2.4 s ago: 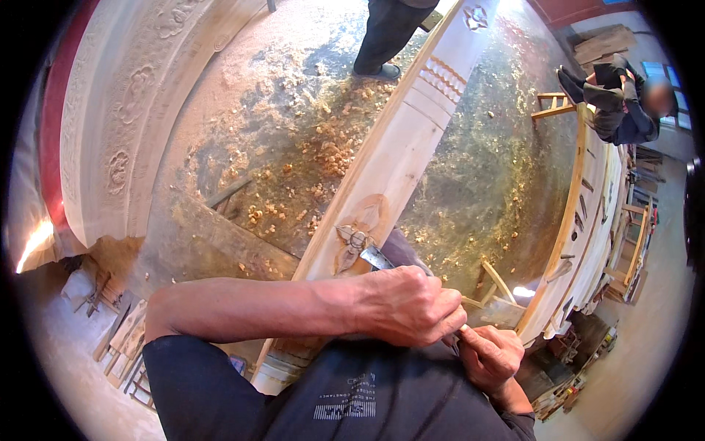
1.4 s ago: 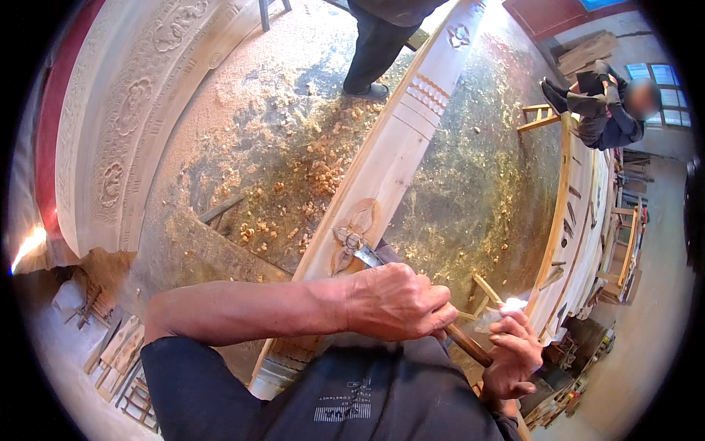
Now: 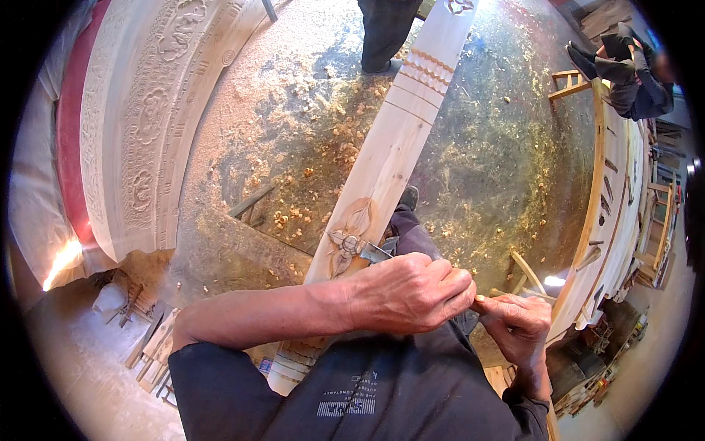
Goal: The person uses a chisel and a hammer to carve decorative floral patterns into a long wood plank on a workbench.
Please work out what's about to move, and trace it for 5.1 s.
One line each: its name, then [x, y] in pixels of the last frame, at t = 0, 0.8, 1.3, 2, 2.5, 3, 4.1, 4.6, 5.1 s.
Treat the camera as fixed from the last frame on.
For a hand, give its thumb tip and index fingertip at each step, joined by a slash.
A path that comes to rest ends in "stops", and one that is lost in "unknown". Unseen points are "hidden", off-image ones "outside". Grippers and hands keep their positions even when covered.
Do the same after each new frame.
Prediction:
wood-handled chisel: [438, 283] [440, 278] [444, 248] [429, 310] [424, 307] [424, 307] [425, 314] [496, 257] [476, 252]
left hand: [446, 303]/[465, 282] [453, 300]/[468, 278] [459, 272]/[491, 224] [440, 326]/[456, 308] [437, 352]/[422, 320] [435, 351]/[418, 320] [435, 344]/[428, 322] [386, 272]/[372, 220] [376, 303]/[353, 282]
right hand: [480, 315]/[478, 300] [486, 308]/[484, 293] [514, 253]/[498, 235] [476, 348]/[468, 321] [458, 362]/[448, 328] [455, 364]/[447, 332] [457, 358]/[456, 329] [491, 308]/[495, 293] [478, 301]/[484, 285]

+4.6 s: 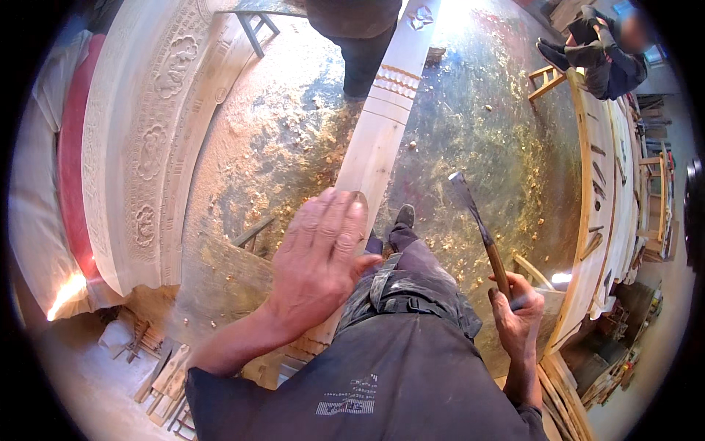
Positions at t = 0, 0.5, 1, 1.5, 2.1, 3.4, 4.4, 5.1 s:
wood-handled chisel: [488, 243] [468, 241] [455, 250] [446, 264] [435, 273] [289, 78] [252, 219] [258, 189]
left hand: [381, 260]/[363, 211] [376, 290]/[351, 270] [351, 244]/[348, 232] [334, 243]/[333, 226] [360, 269]/[349, 265] [335, 303]/[320, 254] [311, 228]/[321, 226] [318, 213]/[328, 223]
right hand: [492, 292]/[494, 278] [477, 287]/[481, 272] [472, 290]/[476, 272] [469, 298]/[471, 276] [464, 300]/[463, 278] [255, 86]/[262, 70] [139, 178]/[163, 219] [166, 125]/[175, 162]

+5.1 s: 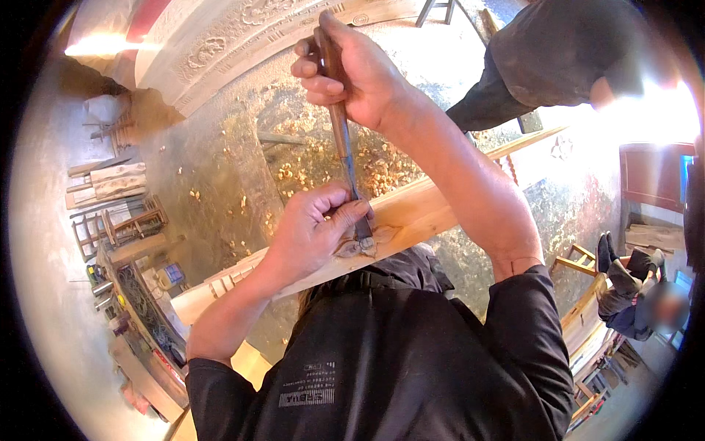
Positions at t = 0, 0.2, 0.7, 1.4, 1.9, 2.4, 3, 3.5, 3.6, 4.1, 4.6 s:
wood-handled chisel: [343, 143] [347, 140] [350, 149] [353, 154] [354, 152] [355, 154] [356, 157] [348, 150] [352, 142] [339, 151] [342, 154]
left hand: [364, 206]/[361, 217] [367, 200]/[365, 205] [363, 196]/[361, 207] [361, 204]/[362, 213] [362, 199]/[363, 208] [362, 200]/[363, 209] [364, 205]/[364, 211] [360, 204]/[359, 210] [357, 198]/[361, 201] stops
right hand: [325, 13]/[302, 51] [327, 17]/[314, 54] [328, 17]/[317, 53] [337, 11]/[324, 53] [348, 4]/[331, 45] outside/[333, 45] [345, 8]/[328, 53] [329, 7]/[316, 48] [343, 4]/[330, 39] [300, 22]/[293, 65] [307, 15]/[296, 61]

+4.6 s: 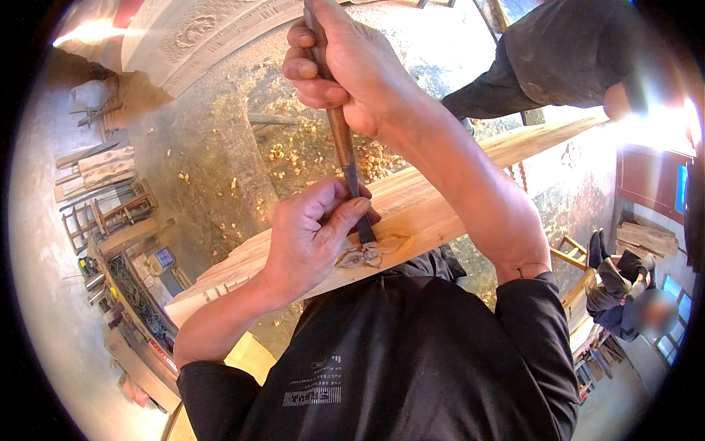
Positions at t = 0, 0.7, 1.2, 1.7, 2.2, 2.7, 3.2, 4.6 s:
wood-handled chisel: [346, 158] [346, 168] [362, 169] [396, 161] [396, 164] [400, 169] [395, 154] [330, 181]
left hand: [362, 201]/[361, 204] [362, 209]/[357, 207] [371, 213]/[365, 212] [374, 214]/[380, 208] [367, 220]/[377, 210] [375, 216]/[381, 209] [353, 197]/[370, 205] [358, 202]/[356, 207]
right hand: outside/[294, 47] outside/[295, 54] outside/[332, 50] outside/[413, 34] outside/[411, 40] [456, 14]/[426, 56] outside/[397, 23] [244, 7]/[243, 82]

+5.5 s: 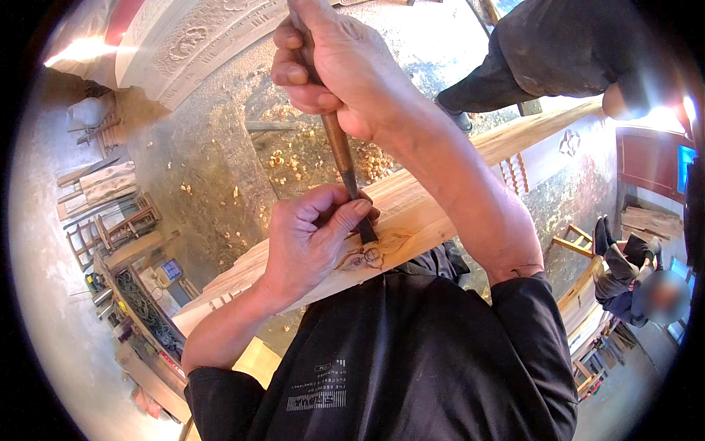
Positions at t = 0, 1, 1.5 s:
right hand: outside/[283, 50] [290, 6]/[287, 58] outside/[305, 38]

